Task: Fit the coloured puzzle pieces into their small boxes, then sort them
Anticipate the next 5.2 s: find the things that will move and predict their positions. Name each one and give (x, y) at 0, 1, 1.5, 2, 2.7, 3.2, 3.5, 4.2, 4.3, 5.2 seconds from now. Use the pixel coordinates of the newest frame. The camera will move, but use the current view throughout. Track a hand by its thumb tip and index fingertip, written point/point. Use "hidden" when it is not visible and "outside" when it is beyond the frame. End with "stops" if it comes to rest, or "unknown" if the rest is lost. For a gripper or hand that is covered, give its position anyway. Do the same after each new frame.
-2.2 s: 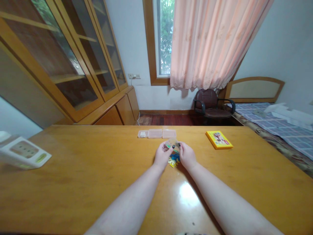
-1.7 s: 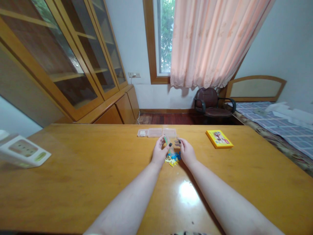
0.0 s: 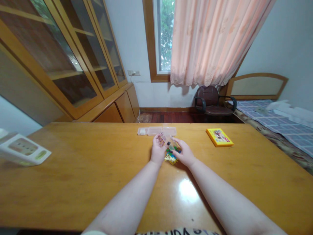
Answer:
clear plastic hinged box: (170, 142) (172, 136) (170, 137) (169, 142) (170, 142) stops
left hand: (169, 142)/(161, 135) (168, 141)/(162, 134) (171, 143)/(166, 135) (174, 146)/(168, 138) (177, 147)/(172, 140) (175, 146)/(171, 140) (176, 148)/(165, 134) (178, 153)/(168, 134) stops
right hand: (171, 151)/(171, 139) (180, 140)/(180, 134) (177, 142)/(177, 136) (174, 148)/(171, 140) (177, 148)/(173, 145) (177, 148)/(173, 147) (178, 144)/(174, 139) stops

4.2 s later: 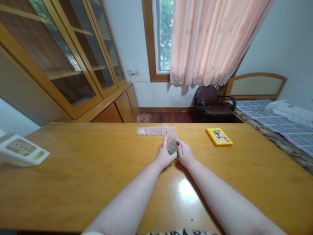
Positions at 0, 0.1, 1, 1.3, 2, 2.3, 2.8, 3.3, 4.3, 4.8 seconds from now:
clear plastic hinged box: (172, 144) (172, 144) (171, 143) (171, 143) (167, 142) (167, 142) (170, 144) (175, 144) (169, 141) (187, 134)
left hand: (177, 153)/(168, 134) (178, 153)/(167, 134) (178, 152)/(166, 133) (178, 151)/(165, 133) (172, 144)/(168, 140) (171, 145)/(167, 141) (168, 143)/(166, 137) (177, 153)/(174, 138) (172, 144)/(163, 133) (163, 141)/(161, 136)
right hand: (178, 144)/(173, 139) (178, 144)/(173, 139) (178, 144)/(173, 139) (177, 144)/(172, 139) (173, 149)/(170, 142) (173, 149)/(169, 144) (179, 143)/(175, 140) (180, 140)/(177, 139) (174, 146)/(172, 138) (188, 141)/(187, 135)

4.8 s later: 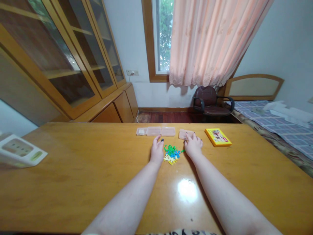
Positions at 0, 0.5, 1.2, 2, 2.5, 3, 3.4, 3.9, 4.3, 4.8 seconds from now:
clear plastic hinged box: (186, 134) (183, 133) (179, 132) stops
yellow box with picture lid: (218, 136) (218, 136) (218, 136) (218, 136) (218, 136) (218, 136) (218, 136) (214, 134) (178, 134) (170, 139)
left hand: (162, 141)/(160, 136) (163, 141)/(161, 137) (163, 142)/(162, 137) (162, 141)/(161, 136) (145, 139)/(141, 132) (147, 138)/(141, 132) (147, 138)/(141, 131) (150, 136)/(144, 130) (161, 139)/(160, 132) (168, 146)/(170, 139)
right hand: (187, 141)/(186, 135) (180, 141)/(182, 134) (176, 142)/(178, 134) (177, 141)/(180, 132) (179, 140)/(182, 133) (179, 139)/(182, 133) (182, 137)/(186, 132) (209, 140)/(217, 135) (179, 143)/(183, 132) (169, 150)/(172, 133)

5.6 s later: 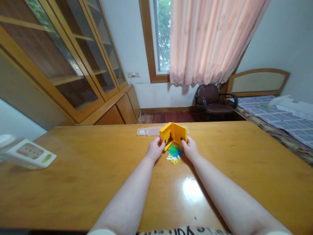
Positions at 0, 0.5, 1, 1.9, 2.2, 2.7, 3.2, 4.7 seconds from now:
yellow box with picture lid: (173, 134) (175, 134) (175, 132) (175, 133) (175, 133) (167, 134) (171, 135) (198, 131)
left hand: (166, 143)/(165, 139) (164, 143)/(165, 139) (161, 142)/(160, 134) (160, 142)/(160, 134) (160, 142)/(160, 134) (168, 143)/(167, 136) (169, 147)/(168, 133) (169, 149)/(169, 140)
right hand: (181, 139)/(179, 138) (182, 136)/(181, 136) (183, 136)/(181, 135) (183, 137)/(181, 137) (184, 137)/(181, 137) (173, 146)/(171, 137) (173, 147)/(174, 135) (199, 135)/(196, 133)

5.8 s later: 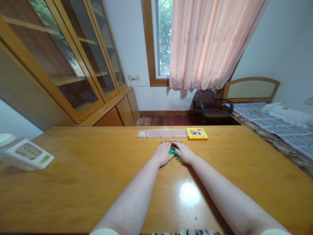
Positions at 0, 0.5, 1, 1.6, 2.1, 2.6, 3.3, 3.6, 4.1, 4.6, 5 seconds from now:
pile of coloured puzzle pieces: (174, 154) (175, 153) (175, 150) hidden hidden (178, 150) (180, 155) (180, 156) (180, 155) (178, 155) (177, 155)
left hand: (174, 155)/(172, 143) (174, 151)/(175, 143) (174, 148)/(173, 140) (175, 148)/(173, 142) (177, 149)/(174, 143) (175, 152)/(174, 143) (182, 163)/(179, 146) (180, 159)/(180, 151) (178, 156)/(177, 153) (175, 151)/(175, 151) (172, 149)/(174, 147)
right hand: (173, 149)/(171, 143) (173, 166)/(173, 145) (171, 157)/(171, 141) (170, 152)/(167, 147) (173, 151)/(172, 148) (179, 144)/(178, 144) (187, 139)/(183, 140) (189, 138)/(185, 139) (183, 140)/(178, 141) (183, 140)/(178, 141) (186, 139)/(181, 141)

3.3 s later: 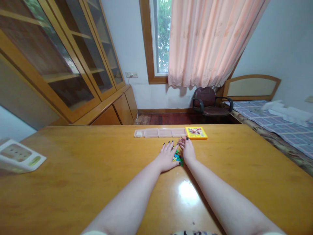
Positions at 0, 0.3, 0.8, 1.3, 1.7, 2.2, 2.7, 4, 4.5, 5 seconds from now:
pile of coloured puzzle pieces: (178, 157) (178, 157) (178, 155) (176, 156) (175, 156) (176, 156) (176, 159) (173, 163) (168, 161) (167, 159)
left hand: (181, 163)/(178, 146) (179, 160)/(179, 151) (177, 156)/(175, 153) (174, 151)/(173, 150) (169, 149)/(172, 147) (174, 155)/(173, 144) (176, 156)/(175, 145) (171, 148)/(171, 153) (164, 144)/(164, 149) (158, 142)/(158, 143)
right hand: (186, 138)/(182, 139) (187, 138)/(184, 139) (181, 140)/(176, 141) (182, 140)/(177, 141) (184, 139)/(179, 141) (176, 145)/(173, 144) (182, 141)/(179, 138) (187, 138)/(183, 139) stops

